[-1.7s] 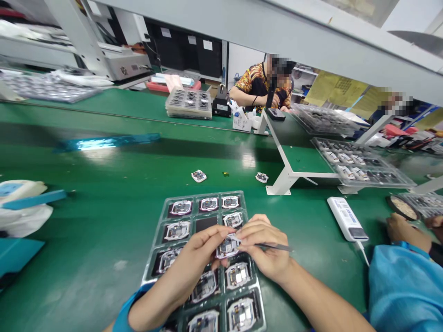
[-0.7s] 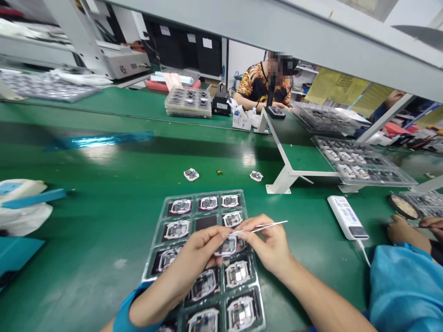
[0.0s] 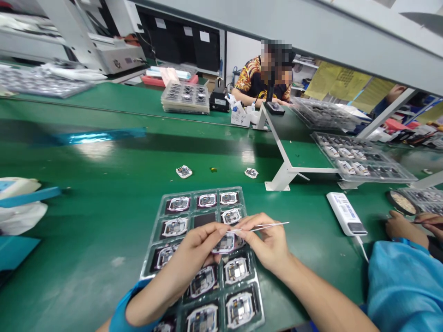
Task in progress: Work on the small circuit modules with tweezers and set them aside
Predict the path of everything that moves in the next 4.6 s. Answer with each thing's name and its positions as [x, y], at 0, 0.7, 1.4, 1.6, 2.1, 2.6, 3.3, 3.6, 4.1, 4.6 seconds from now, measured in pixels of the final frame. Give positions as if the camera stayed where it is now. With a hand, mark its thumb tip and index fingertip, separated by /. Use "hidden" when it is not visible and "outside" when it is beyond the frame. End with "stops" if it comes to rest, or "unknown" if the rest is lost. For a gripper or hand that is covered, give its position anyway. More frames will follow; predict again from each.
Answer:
metal tweezers: [264, 227] [262, 227] [267, 193] [254, 178] [239, 167] [269, 194] [285, 198] [283, 198] [297, 195] [293, 193]
small white circuit module: [225, 242] [226, 239] [216, 229] [205, 226] [203, 223] [203, 222] stops
small white circuit module: [251, 172] [251, 172] [251, 172] [251, 172] [234, 173] [264, 203] [288, 209] [286, 208] [280, 208] [280, 208]
small white circuit module: [183, 172] [183, 172] [183, 172] [183, 172] [183, 172] [183, 172] [162, 171] [219, 182] [263, 222] [263, 222]
left hand: [235, 228]/[237, 233] [233, 232]/[236, 230] [226, 240]/[224, 219] [212, 233]/[211, 220] [200, 227]/[204, 218] [201, 225]/[204, 211] [174, 172]/[166, 165] [230, 186]/[223, 174] [228, 196]/[227, 201] [206, 198]/[202, 203]
right hand: [238, 233]/[242, 233] [239, 229]/[242, 231] [259, 197]/[254, 192] [246, 183]/[247, 176] [234, 176]/[238, 166] [260, 201]/[265, 187] [278, 213]/[282, 196] [276, 211]/[280, 197] [287, 194]/[287, 193] [287, 185]/[272, 184]

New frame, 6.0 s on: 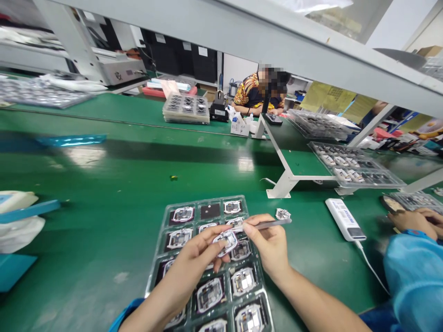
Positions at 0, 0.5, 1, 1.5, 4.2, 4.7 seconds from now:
metal tweezers: [264, 225] [261, 227] [254, 179] [255, 176] [369, 220] [363, 204]
left hand: [228, 239]/[231, 228] [226, 232]/[232, 229] stops
right hand: [243, 228]/[247, 227] [236, 235]/[241, 230] [255, 183]/[254, 179] [245, 184]/[248, 181] [360, 222]/[363, 221] [356, 202]/[350, 203]

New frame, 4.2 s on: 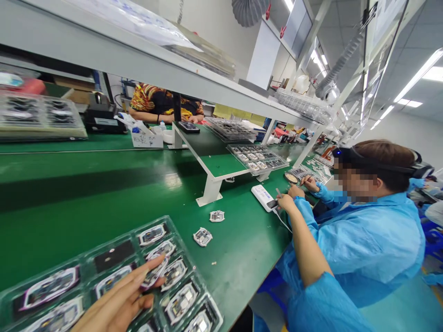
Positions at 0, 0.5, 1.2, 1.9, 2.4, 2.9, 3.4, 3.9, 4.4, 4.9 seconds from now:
metal tweezers: [279, 194] [268, 185] [184, 235] [186, 243] [188, 250] [189, 256] [187, 249] [187, 247] [193, 243] [189, 251]
small white circuit module: hidden hidden [138, 275] [149, 280] [141, 289] [142, 292] [144, 289] [143, 290] [146, 283] [148, 283]
right hand: [275, 198]/[277, 196] [264, 185]/[262, 187] [182, 223]/[170, 248] [158, 266]/[164, 256] [155, 277]/[161, 271] [156, 279]/[159, 278] [156, 272]/[161, 268] [159, 271]/[163, 267] [164, 264]/[167, 257] [160, 269]/[161, 270]

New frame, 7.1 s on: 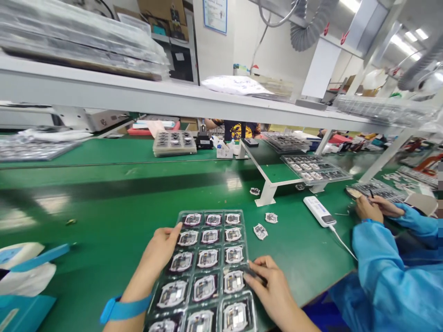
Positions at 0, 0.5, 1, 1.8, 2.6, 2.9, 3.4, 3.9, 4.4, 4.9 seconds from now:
metal tweezers: [255, 274] [267, 262] hidden hidden [296, 177] [303, 195] [286, 190] [286, 189] [278, 211] [247, 238]
clear plastic tray of modules: [207, 268] [197, 247] [218, 227] [266, 168] [267, 165] stops
small white circuit module: [210, 236] [190, 214] [214, 195] [262, 159] stops
small white circuit module: [213, 219] [189, 198] [205, 184] [258, 153] stops
small white circuit module: [255, 191] [255, 191] [255, 191] [255, 191] [255, 191] [255, 191] [255, 191] [251, 184] [255, 219] [215, 243]
small white circuit module: [300, 186] [300, 186] [300, 186] [300, 186] [300, 186] [300, 186] [292, 196] [285, 204] [280, 210] [249, 231]
left hand: [183, 224]/[179, 234] [157, 225]/[163, 224] [172, 211]/[183, 209] [202, 221]/[212, 228] [210, 222]/[218, 231] [213, 225]/[215, 231] [239, 202]/[232, 195] [240, 191]/[234, 189] [248, 222]/[242, 217] [228, 237]/[220, 230]
right hand: [247, 274]/[243, 268] [264, 246]/[246, 250] [257, 235]/[253, 225] [284, 175]/[282, 175] [293, 175]/[292, 180] [298, 192]/[295, 192] [285, 188]/[293, 185] [286, 188]/[292, 186] [276, 212]/[280, 204] [246, 239]/[248, 226]

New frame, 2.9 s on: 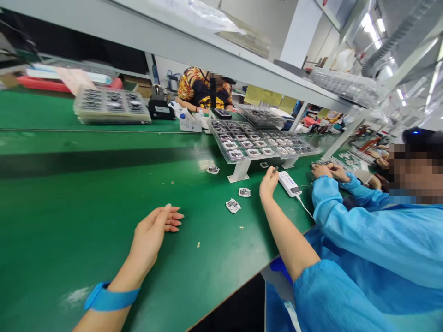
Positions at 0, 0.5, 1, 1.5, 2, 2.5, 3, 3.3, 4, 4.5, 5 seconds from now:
metal tweezers: [275, 171] [259, 167] [259, 166] [250, 187] [217, 214] [228, 188] [222, 203] [221, 207] [220, 201] stops
small white circuit module: [213, 170] [213, 170] [204, 167] [209, 197] [175, 217] [187, 218] [195, 215] stops
small white circuit module: [264, 165] [259, 174] [255, 180] [252, 185] [219, 208] stops
left hand: [174, 205]/[178, 211] [208, 180]/[200, 173] [209, 168]/[202, 167] [218, 199]/[211, 195] [194, 215]/[185, 209] [194, 216]/[196, 213] [205, 221]/[204, 216] [206, 223]/[205, 217] [193, 215]/[200, 216] [201, 216]/[200, 215] [203, 218]/[202, 216]
right hand: [270, 167]/[268, 168] [258, 165]/[266, 162] [259, 165]/[264, 163] [249, 188]/[252, 181] [216, 216]/[218, 203] [224, 181]/[218, 193] [202, 214]/[204, 212] [199, 218]/[200, 217] [203, 212]/[207, 210] [204, 207]/[211, 205] [204, 207]/[210, 206]

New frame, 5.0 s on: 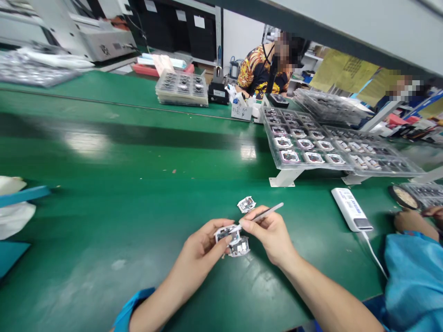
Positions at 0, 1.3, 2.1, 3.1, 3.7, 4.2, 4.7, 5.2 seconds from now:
metal tweezers: [262, 216] [264, 222] [263, 216] [259, 219] [260, 219] [261, 220] [262, 221] [265, 234]
left hand: [237, 236]/[236, 227] [233, 228]/[233, 223] [231, 226]/[232, 223] [233, 233]/[238, 229] [234, 237]/[239, 228] [235, 235]/[240, 230] [228, 228]/[234, 234] [228, 226]/[231, 234]
right hand: [240, 223]/[247, 221] [239, 226]/[244, 226] [244, 222]/[250, 216] [238, 225]/[245, 223] [239, 227]/[246, 224] [238, 227]/[244, 225] [238, 227]/[244, 224] [237, 239]/[240, 239]

